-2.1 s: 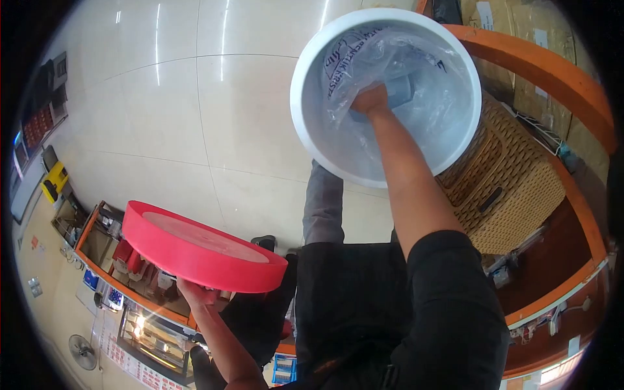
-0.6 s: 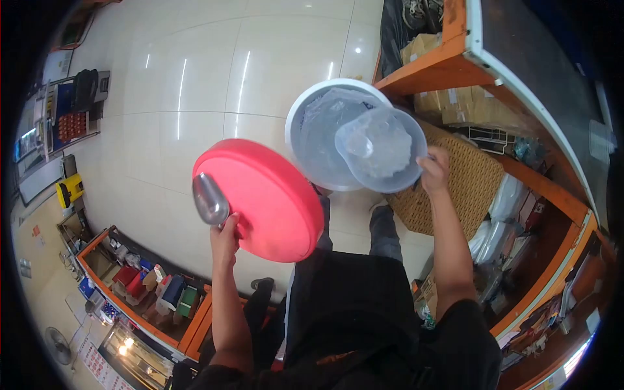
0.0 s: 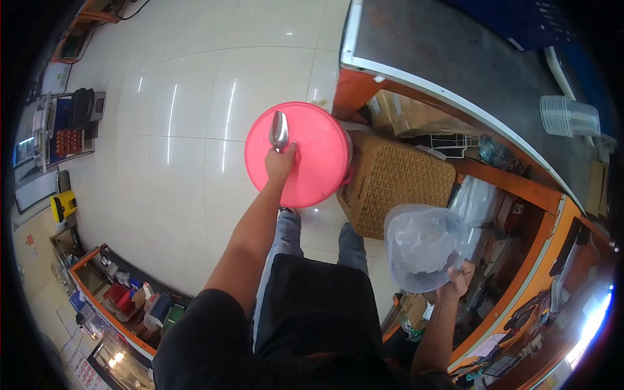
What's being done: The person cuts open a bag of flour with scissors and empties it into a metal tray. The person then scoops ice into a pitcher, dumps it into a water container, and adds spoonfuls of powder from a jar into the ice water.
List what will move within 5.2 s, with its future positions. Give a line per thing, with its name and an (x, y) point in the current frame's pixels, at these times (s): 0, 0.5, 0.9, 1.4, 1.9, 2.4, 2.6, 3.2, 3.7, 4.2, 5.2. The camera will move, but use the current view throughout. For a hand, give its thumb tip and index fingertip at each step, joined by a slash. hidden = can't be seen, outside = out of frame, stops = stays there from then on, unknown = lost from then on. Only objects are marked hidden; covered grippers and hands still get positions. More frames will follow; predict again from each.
clear plastic measuring pitcher: (425, 247) (432, 258) (427, 251) (396, 259) (54, 219) hidden hidden hidden hidden hidden hidden
metal ice scoop: (279, 132) (287, 151) (316, 145) (310, 148) (310, 148) (310, 148) hidden hidden hidden hidden hidden
left hand: (295, 144)/(280, 151) (284, 172)/(278, 164) (308, 173)/(299, 153) (290, 200)/(274, 187) (151, 285)/(155, 286) (67, 195)/(71, 192) (90, 223)/(91, 224) (71, 128)/(74, 130) (47, 89)/(47, 89) unknown
right hand: (453, 269)/(448, 270) (459, 284)/(452, 282) (452, 279)/(445, 270) (432, 282)/(428, 274) (52, 313)/(65, 319) unknown

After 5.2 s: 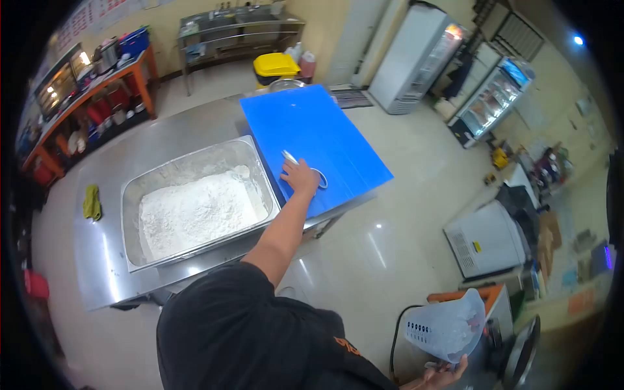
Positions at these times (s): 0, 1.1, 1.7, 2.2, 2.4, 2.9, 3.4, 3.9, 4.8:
clear plastic measuring pitcher: (447, 328) (429, 174) (424, 191) (420, 198) (407, 189) (388, 172) (380, 158) (366, 124) (362, 123)
scissors: (306, 173) (144, 287) (151, 282) stops
blue plastic sheet: (314, 144) (314, 144) (314, 144) (320, 146) (324, 121) (324, 96) (328, 92) (327, 91) (304, 65)
left hand: (316, 173)/(298, 162) (138, 286)/(127, 287) (257, 268)/(258, 269) (307, 179)/(311, 185) (300, 140)/(304, 146) (266, 105)/(268, 115) (260, 94)/(261, 106) (260, 92)/(262, 103) (247, 45)/(248, 54)
right hand: (463, 361)/(459, 352) (458, 186)/(454, 184) (454, 200)/(448, 196) (445, 200)/(443, 207) (432, 189)/(432, 197) (401, 156)/(410, 165) (376, 142)/(387, 142) (347, 131)/(354, 127) (357, 127)/(364, 129)

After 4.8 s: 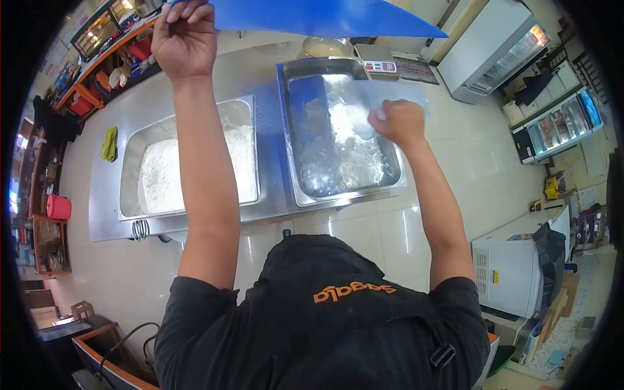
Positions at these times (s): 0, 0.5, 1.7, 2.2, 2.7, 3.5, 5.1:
clear plastic measuring pitcher: (388, 104) (369, 80) (224, 82) (224, 82) (224, 82) hidden hidden
blue plastic sheet: (317, 16) hidden outside (357, 62) (348, 88) (275, 64) hidden
right hand: (375, 110)/(387, 114) (407, 94)/(398, 99) (359, 40)/(313, 41) (441, 81)/(431, 77) (387, 106)/(384, 103) (374, 62)/(356, 60) unknown

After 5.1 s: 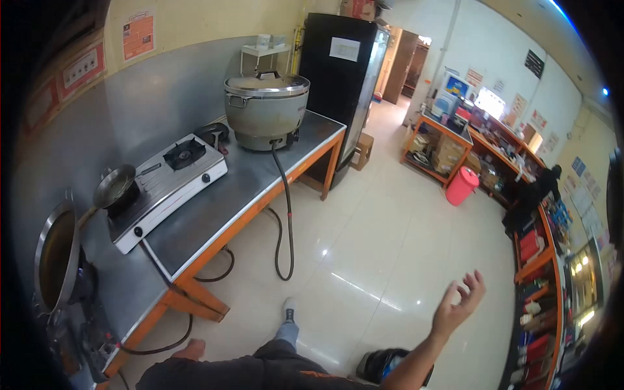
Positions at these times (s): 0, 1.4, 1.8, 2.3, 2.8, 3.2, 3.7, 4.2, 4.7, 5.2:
clear jar of white powder: (263, 43) (253, 46) (242, 42) (234, 14) (389, 171) (369, 202) (308, 302) outside hidden hidden
white jar lid: (263, 36) (253, 38) (241, 38) (239, 8) (377, 177) (365, 197) (261, 306) outside hidden hidden
left hand: (203, 346)/(203, 347) (310, 212)/(313, 215) (368, 192)/(370, 196) (366, 177)/(367, 181) (411, 156)/(393, 164) (367, 212)/(352, 205) (296, 335)/(269, 318) unknown
right hand: (461, 288)/(474, 278) (279, 41)/(282, 37) (258, 38)/(267, 30) (305, 15)/(302, 5) (399, 133)/(388, 131) (379, 166)/(384, 170) (254, 288)/(252, 312) unknown

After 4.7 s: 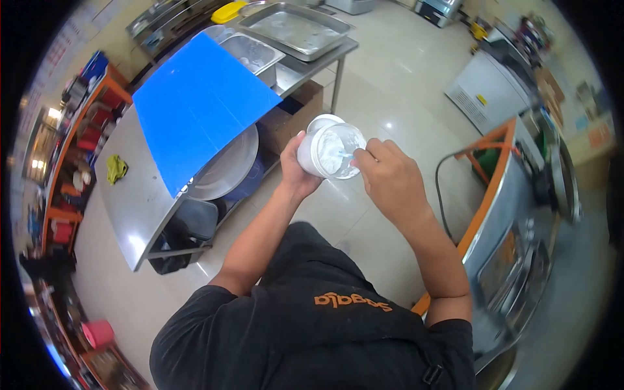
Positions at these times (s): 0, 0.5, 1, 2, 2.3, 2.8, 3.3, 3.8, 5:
clear jar of white powder: (331, 152) (317, 27) (298, 8) (293, 15) (292, 15) (299, 12) (288, 18) (289, 23) (316, 22)
white jar lid: (324, 124) (300, 19) (284, 8) (282, 15) (278, 15) (281, 10) (274, 18) (276, 22) hidden
small blue plastic spoon: (346, 155) (319, 31) outside outside outside outside outside outside outside
left hand: (301, 132)/(330, 129) (293, 23)/(305, 22) (284, 10)/(286, 12) (285, 15)/(282, 18) (281, 16)/(279, 17) (286, 11)/(283, 14) (279, 19)/(275, 21) (281, 25)/(278, 25) (314, 21)/(307, 21)
right hand: (366, 168)/(365, 163) (329, 18)/(334, 18) outside outside outside (310, 2)/(309, 2) outside outside outside

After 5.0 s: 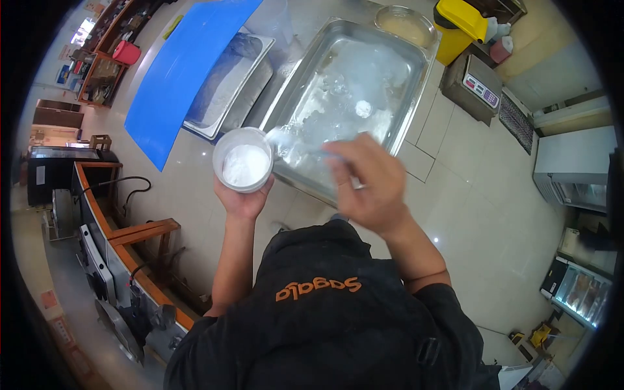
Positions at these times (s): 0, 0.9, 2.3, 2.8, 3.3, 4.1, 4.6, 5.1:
clear jar of white powder: (244, 161) (173, 274) (107, 216) (85, 166) (66, 152) (43, 173) (39, 223) (42, 227)
white jar lid: hidden (157, 249) (83, 215) (80, 160) (61, 149) (41, 169) (38, 224) (41, 228)
small blue plastic spoon: (304, 147) (176, 265) hidden hidden hidden hidden hidden hidden
left hand: (220, 163)/(247, 143) (160, 255)/(173, 250) (101, 221)/(106, 207) (86, 165)/(91, 159) (68, 154)/(71, 147) (69, 174)/(70, 174) (70, 173)/(70, 174) (86, 140)/(88, 138)
right hand: (329, 161)/(328, 149) (152, 252)/(154, 239) (86, 227)/(79, 209) (81, 166)/(78, 152) (62, 153)/(59, 150) (44, 172)/(40, 167) (41, 224)/(37, 223) (41, 229)/(39, 228)

